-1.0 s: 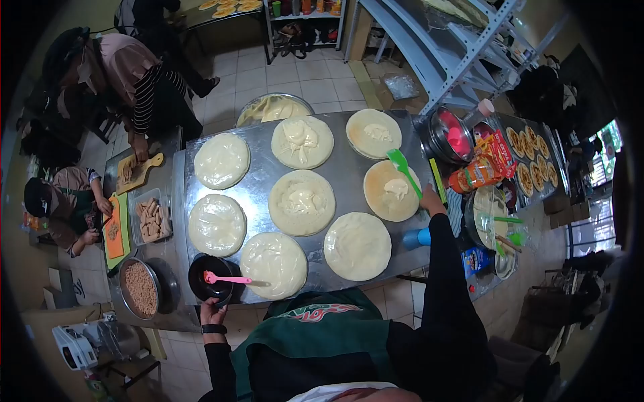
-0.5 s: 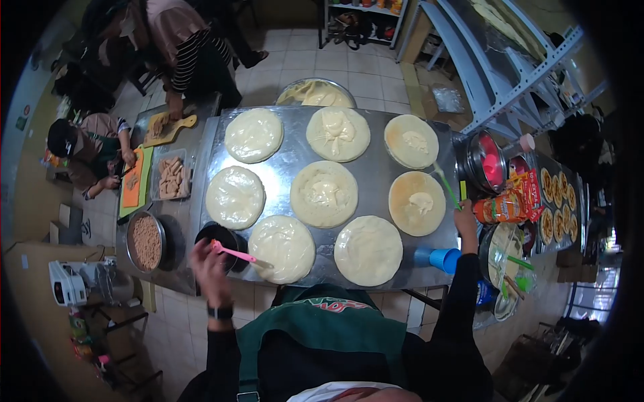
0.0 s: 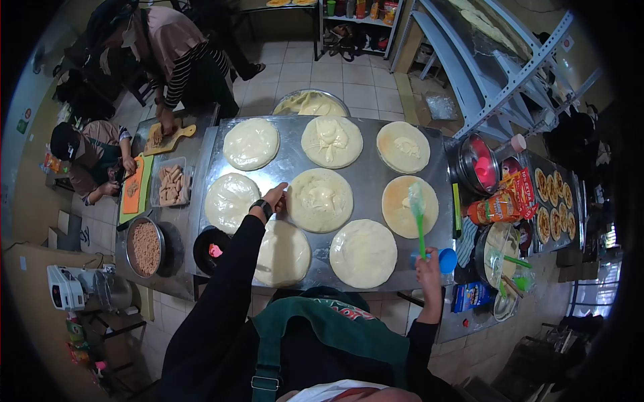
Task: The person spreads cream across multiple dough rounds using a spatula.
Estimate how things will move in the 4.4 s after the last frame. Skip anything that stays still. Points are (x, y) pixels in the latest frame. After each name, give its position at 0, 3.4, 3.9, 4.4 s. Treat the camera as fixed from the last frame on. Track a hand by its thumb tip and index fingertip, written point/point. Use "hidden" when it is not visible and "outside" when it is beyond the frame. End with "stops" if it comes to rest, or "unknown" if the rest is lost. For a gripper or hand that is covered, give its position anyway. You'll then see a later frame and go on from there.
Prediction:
green spatula: (419, 219) (303, 231) (291, 193) (275, 210)
right hand: (417, 257)/(422, 250) (344, 265)/(333, 249) (342, 234)/(324, 217) (315, 253)/(303, 233)

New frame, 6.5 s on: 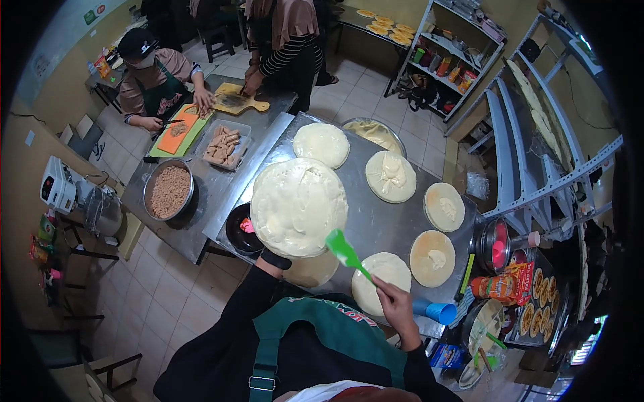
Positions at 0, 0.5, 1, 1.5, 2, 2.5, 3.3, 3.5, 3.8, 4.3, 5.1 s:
green spatula: (350, 256) (362, 223) (317, 216) (314, 236) (338, 253) (334, 201) (355, 223) (354, 268) (365, 236) (408, 233) (416, 289)
cream-topped dough round: hidden hidden hidden (313, 214) (302, 208) (317, 220) (300, 218) (296, 212) (313, 209) (342, 224) (367, 224)
right hand: (378, 291)/(374, 277) (393, 263)/(388, 247) (351, 260)/(341, 239) (347, 277)/(341, 258) (381, 283)/(367, 266) (361, 243)/(352, 222) (382, 261)/(379, 245) (385, 293)/(381, 279) (381, 274)/(380, 262) (423, 263)/(419, 251) (420, 316)/(420, 306)

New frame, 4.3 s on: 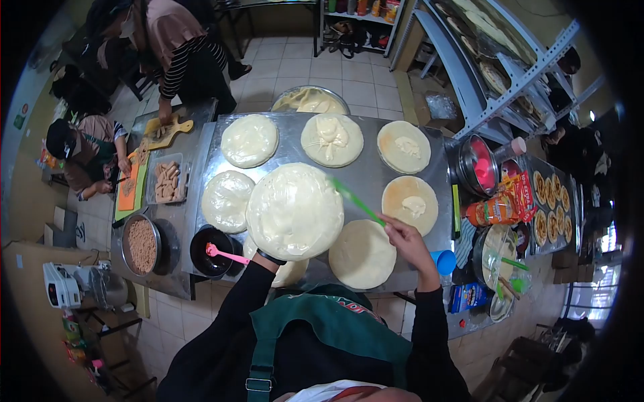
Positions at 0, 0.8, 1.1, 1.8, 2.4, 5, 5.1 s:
green spatula: (356, 201) (398, 251) (404, 252) (350, 206) (229, 240) (354, 215) (352, 210)
cream-topped dough round: (295, 211) (321, 200) stops
cream-topped dough round: (332, 140) (332, 140) (332, 140) (285, 195) (227, 214) hidden hidden
left hand: (279, 214)/(295, 209) (286, 171)/(284, 175) (308, 145)/(306, 153) (248, 197)/(264, 180) (206, 211)/(221, 202) unknown
right hand: (385, 228)/(378, 216) (411, 278)/(409, 267) (417, 281)/(415, 270) (368, 237)/(365, 216) (251, 274)/(247, 256) (368, 249)/(364, 235) (363, 242)/(362, 228)

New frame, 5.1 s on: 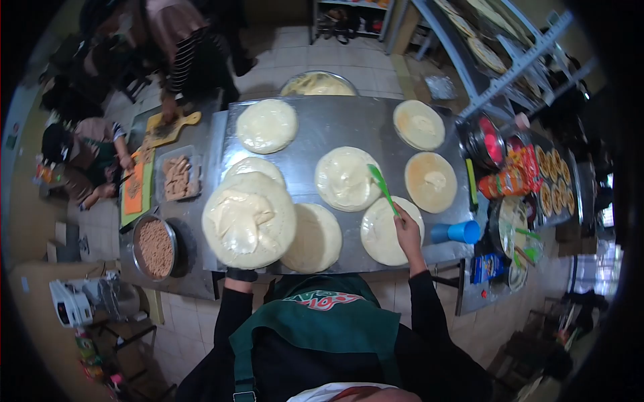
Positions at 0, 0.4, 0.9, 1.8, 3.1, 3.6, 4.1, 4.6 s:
green spatula: (382, 187) (284, 205) (258, 202) (254, 264) (252, 243) (268, 229) (246, 206) (231, 226)
cream-topped dough round: hidden hidden (257, 214) (233, 226) (214, 217) (216, 228) (225, 233) (245, 220)
right hand: (396, 217)/(394, 203) (328, 248)/(318, 227) (315, 240)/(287, 223) (316, 272)/(291, 261) (313, 254)/(290, 245) (325, 252)/(305, 239) (306, 237)/(285, 222) (286, 259)/(262, 241)

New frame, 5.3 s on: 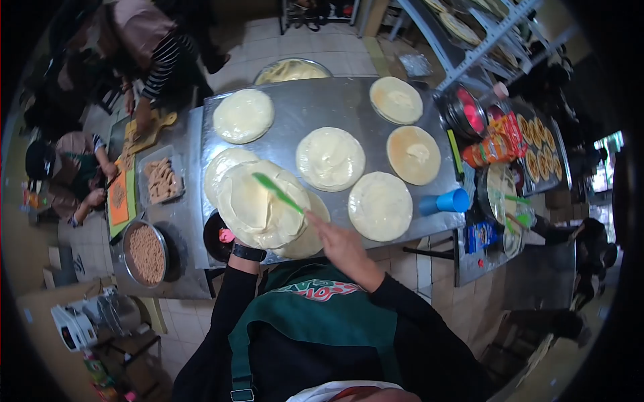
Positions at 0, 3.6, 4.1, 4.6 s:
green spatula: (280, 193) (272, 195) (256, 203) (269, 185)
cream-topped dough round: (264, 204) hidden hidden (228, 215)
right hand: (318, 232)/(310, 210) (325, 237)/(314, 215) (311, 239)/(296, 219) (322, 219)/(308, 202)

